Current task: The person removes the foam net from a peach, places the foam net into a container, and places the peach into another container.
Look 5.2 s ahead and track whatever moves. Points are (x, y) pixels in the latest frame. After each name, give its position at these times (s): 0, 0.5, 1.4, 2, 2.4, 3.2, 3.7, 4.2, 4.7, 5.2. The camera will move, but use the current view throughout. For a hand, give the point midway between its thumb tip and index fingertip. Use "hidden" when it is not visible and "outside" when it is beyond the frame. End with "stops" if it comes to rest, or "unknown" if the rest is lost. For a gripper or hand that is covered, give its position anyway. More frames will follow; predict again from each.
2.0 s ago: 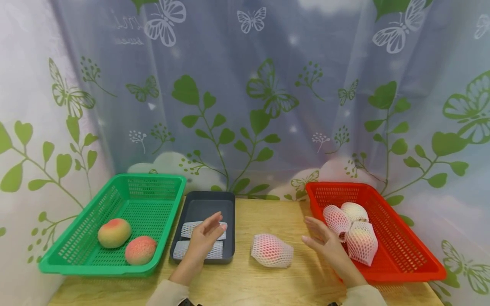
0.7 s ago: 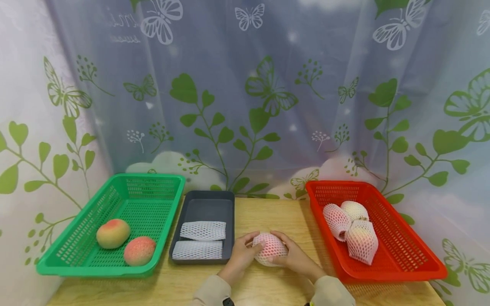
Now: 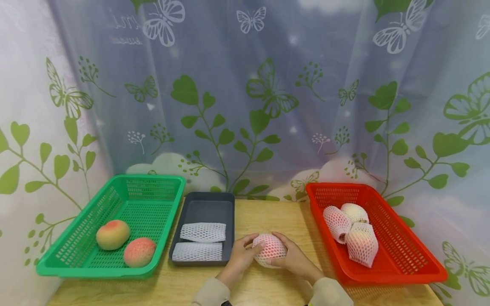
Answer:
pink-red peach: (268, 249) (269, 243) (272, 239) (268, 240) (264, 240) (252, 238) (239, 232) (203, 225) (170, 228) (133, 235)
white foam net: (270, 250) (270, 243) (273, 239) (270, 240) (269, 241) (264, 240) (261, 234) (257, 230) (244, 231) (231, 230)
left hand: (261, 234) (261, 229) (253, 221) (253, 232) (252, 232) (247, 232) (238, 224) (203, 218) (172, 220) (137, 226)
right hand: (268, 241) (268, 236) (272, 231) (270, 232) (269, 234) (269, 233) (270, 227) (266, 224) (253, 223) (241, 221)

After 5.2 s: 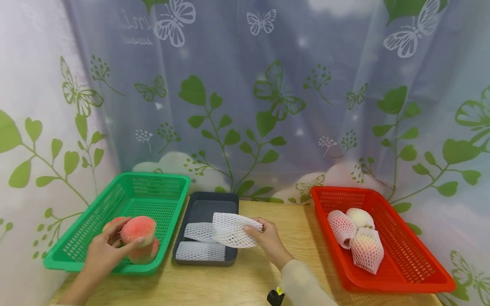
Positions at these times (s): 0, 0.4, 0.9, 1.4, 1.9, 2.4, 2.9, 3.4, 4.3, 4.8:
pink-red peach: (139, 232) (107, 237) (105, 245) (109, 248) (112, 250) (113, 249) (113, 249) stops
white foam net: (235, 230) (221, 229) (205, 236) (201, 245) stops
left hand: (142, 223) (115, 228) (115, 236) (120, 239) (122, 240) (122, 237) (122, 234) (123, 232) (158, 215) (181, 210)
right hand: (245, 222) (232, 220) (218, 227) (216, 233) (216, 233) (216, 233) (214, 231) (220, 226) (256, 207) (282, 205)

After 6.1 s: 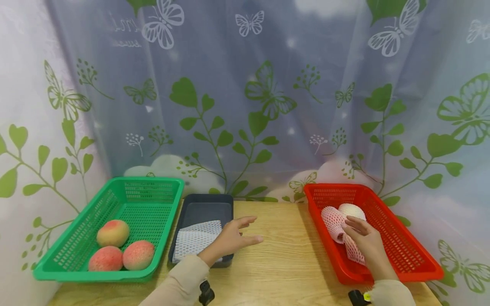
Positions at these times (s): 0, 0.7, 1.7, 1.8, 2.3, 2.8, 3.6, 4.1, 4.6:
pale yellow-pink peach: (355, 245) (355, 245) (358, 242) (358, 242) (359, 242) (357, 244) (357, 244) (364, 239) (349, 234)
white foam net: (355, 247) (355, 247) (358, 244) (358, 244) (359, 244) (357, 245) (357, 245) (365, 239) (351, 233)
left hand: (260, 223) (305, 239) (330, 246) stops
right hand: (339, 216) (359, 224) (353, 229) (354, 229) (355, 231) (351, 233) (351, 236) (360, 231) unknown

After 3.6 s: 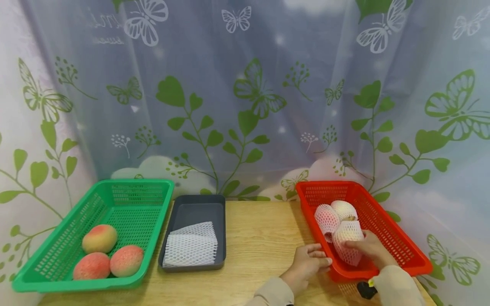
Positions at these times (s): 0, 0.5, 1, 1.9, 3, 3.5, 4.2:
pale yellow-pink peach: (348, 241) (355, 237) (341, 232) (312, 221) (265, 238) (260, 251) (259, 248)
white foam net: (348, 242) (356, 237) (342, 232) (313, 221) (267, 237) (262, 251) (260, 249)
left hand: (325, 247) (324, 247) (324, 246) (297, 218) (256, 225) (252, 238) (249, 235)

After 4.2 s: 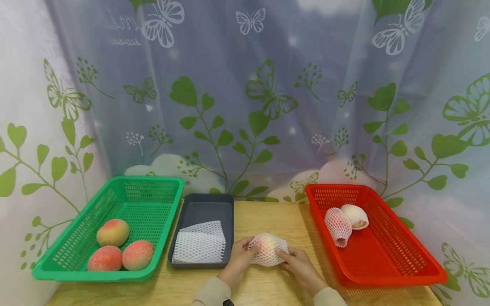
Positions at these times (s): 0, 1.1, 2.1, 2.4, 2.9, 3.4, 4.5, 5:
left hand: (257, 235) (257, 234) (254, 227) (248, 223) (235, 215) (223, 217) (252, 222) (260, 230)
right hand: (274, 244) (278, 243) (287, 233) (292, 226) (302, 220) (311, 221) (288, 224) (274, 232)

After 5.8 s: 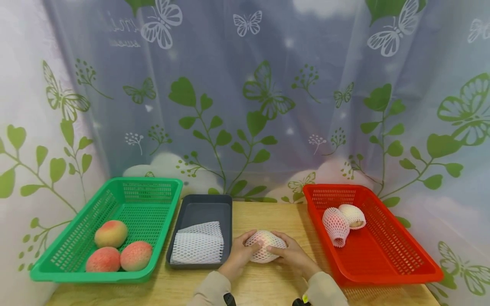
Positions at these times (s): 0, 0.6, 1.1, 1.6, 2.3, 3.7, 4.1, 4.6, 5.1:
pale yellow-pink peach: (264, 246) (265, 242) (263, 232) (263, 229) (258, 232) (220, 223) (183, 213) (141, 218) (137, 224)
white foam net: (266, 247) (266, 242) (265, 232) (264, 229) (260, 232) (242, 222) (239, 209) (225, 203) (214, 207)
left hand: (259, 232) (259, 229) (254, 219) (242, 218) (242, 224) (218, 217) (185, 206) (147, 209) (143, 216)
right hand: (267, 235) (268, 232) (267, 223) (268, 220) (263, 224) (255, 213) (253, 202) (241, 199) (229, 204)

